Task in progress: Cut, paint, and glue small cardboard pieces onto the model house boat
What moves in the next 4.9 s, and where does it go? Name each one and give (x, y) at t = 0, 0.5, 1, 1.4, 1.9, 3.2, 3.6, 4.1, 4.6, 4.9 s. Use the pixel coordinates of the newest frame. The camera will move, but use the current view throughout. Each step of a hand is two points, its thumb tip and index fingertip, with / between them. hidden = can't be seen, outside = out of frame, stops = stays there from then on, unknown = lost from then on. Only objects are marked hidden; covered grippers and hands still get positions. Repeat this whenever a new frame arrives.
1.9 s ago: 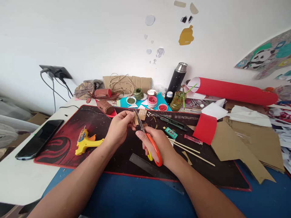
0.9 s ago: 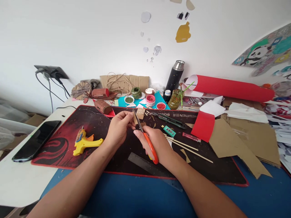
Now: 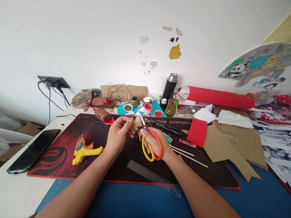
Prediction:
scissors with orange and yellow handles: (148, 134) (153, 132) (155, 130) (153, 130) (154, 129) (159, 126) (154, 130) (152, 132) stops
small narrow brown cardboard piece: (135, 125) (140, 127) (146, 129) (144, 128) (145, 130) hidden (145, 132) (143, 134) (143, 134) (142, 137)
left hand: (135, 119)/(131, 123) (145, 137)/(148, 137) (149, 130)/(144, 138) (149, 133)/(144, 138) (149, 135)/(143, 139) (142, 137)/(141, 131) (141, 135)/(140, 130) (144, 130)/(143, 127) (144, 130)/(142, 127) (144, 131)/(143, 129)
right hand: (139, 129)/(140, 137) (147, 124)/(147, 133) (147, 124)/(149, 131) (147, 124)/(147, 132) (146, 125)/(148, 132) (152, 121)/(153, 127) (145, 127)/(149, 133) (141, 131)/(147, 135) (142, 130)/(148, 135) (140, 132)/(147, 137)

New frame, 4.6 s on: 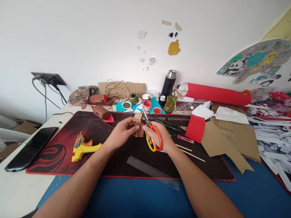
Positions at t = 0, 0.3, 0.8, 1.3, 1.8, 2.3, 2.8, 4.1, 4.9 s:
small narrow brown cardboard piece: (142, 131) (141, 134) (139, 135) (139, 125) (142, 125) (142, 132) (143, 130) (144, 127) (145, 127)
small wider brown cardboard piece: (138, 131) (138, 134) (136, 135) (139, 127) (141, 127) (141, 134) (142, 131) (143, 128) (144, 128)
left hand: (143, 126)/(141, 123) (143, 127)/(142, 126) (141, 127)/(138, 130) (139, 120)/(135, 123) (142, 124)/(138, 125) (143, 130)/(141, 130) (145, 129)/(140, 130) (144, 124)/(139, 129) (146, 126)/(142, 130)
right hand: (141, 126)/(147, 132) (139, 129)/(146, 133) (137, 131)/(145, 137) (141, 125)/(147, 131) (145, 121)/(148, 128) (141, 125)/(146, 131) (142, 125)/(145, 130) (144, 123)/(149, 129) (144, 123)/(148, 130)

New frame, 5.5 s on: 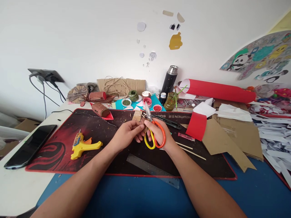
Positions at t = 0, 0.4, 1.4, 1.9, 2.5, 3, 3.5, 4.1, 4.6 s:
scissors with orange and yellow handles: (152, 124) (153, 124) (151, 125) (151, 125) (152, 125) (151, 125) (151, 125) (157, 121) (152, 125)
small narrow brown cardboard piece: (144, 126) (144, 124) (142, 121) (142, 120) (142, 121) (141, 121) (142, 122) (143, 122) (143, 126)
small wider brown cardboard piece: (143, 127) (144, 124) (140, 122) (140, 120) (140, 121) (140, 121) (142, 122) (144, 122) (144, 127)
left hand: (148, 124)/(144, 131) (147, 126)/(145, 131) (143, 126)/(142, 126) (145, 126)/(142, 119) (145, 126)/(142, 122) (146, 128)/(141, 123) (148, 130)/(144, 125) (145, 124)/(140, 123) (147, 128)/(143, 126)
right hand: (143, 121)/(147, 127) (145, 120)/(148, 127) (140, 124)/(146, 127) (142, 122)/(145, 125) (141, 123)/(145, 126) (140, 123)/(145, 127) (141, 123)/(146, 127) (148, 116)/(151, 121) (143, 122)/(146, 126)

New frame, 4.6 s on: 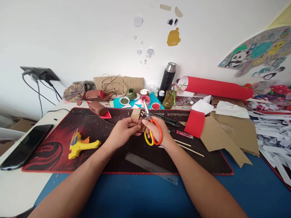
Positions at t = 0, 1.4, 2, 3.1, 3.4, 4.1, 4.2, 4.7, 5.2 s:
scissors with orange and yellow handles: (151, 123) (151, 123) (149, 125) (141, 131) (142, 131) (141, 134) stops
small narrow brown cardboard piece: (141, 125) (142, 127) (141, 130) (120, 107) (120, 107) (127, 110) stops
small wider brown cardboard piece: (142, 125) (142, 127) (141, 131) (122, 106) (122, 106) (129, 110) stops
left hand: (145, 126)/(142, 124) (143, 126)/(138, 127) (141, 129)/(138, 130) (121, 107)/(119, 111) (121, 107)/(120, 112) (129, 110)/(126, 115) stops
right hand: (141, 120)/(144, 124) (142, 120)/(145, 125) (138, 124)/(141, 127) (141, 122)/(132, 130) (135, 124)/(134, 132) (131, 130)/(135, 137) (130, 131)/(136, 138) (130, 131)/(137, 139) (131, 130)/(141, 139)

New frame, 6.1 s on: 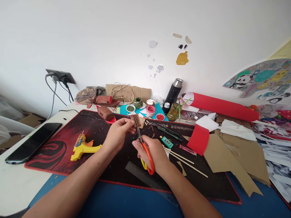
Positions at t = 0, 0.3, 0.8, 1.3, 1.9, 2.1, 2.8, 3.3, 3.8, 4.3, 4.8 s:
left hand: (138, 122)/(133, 124) (138, 122)/(132, 124) (139, 123)/(134, 127) (140, 124)/(133, 127) (140, 124)/(133, 126) (140, 124)/(132, 126) (140, 124)/(133, 127) (142, 126)/(135, 129) stops
right hand: (133, 142)/(138, 149) (130, 145)/(136, 147) (134, 141)/(143, 149) (137, 140)/(144, 149) (132, 144)/(139, 149) (129, 147)/(136, 145) (128, 147)/(136, 146) (133, 142)/(142, 150) (138, 141)/(143, 150) stops

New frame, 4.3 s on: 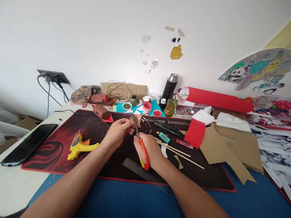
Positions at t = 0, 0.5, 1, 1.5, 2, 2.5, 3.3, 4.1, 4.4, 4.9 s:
right hand: (135, 137)/(140, 145) (135, 138)/(140, 145) (135, 138)/(141, 145) (131, 140)/(135, 146) (130, 139)/(137, 145) (134, 137)/(138, 145) (135, 137)/(140, 144) (134, 139)/(139, 145) (135, 136)/(139, 144) (127, 141)/(136, 147)

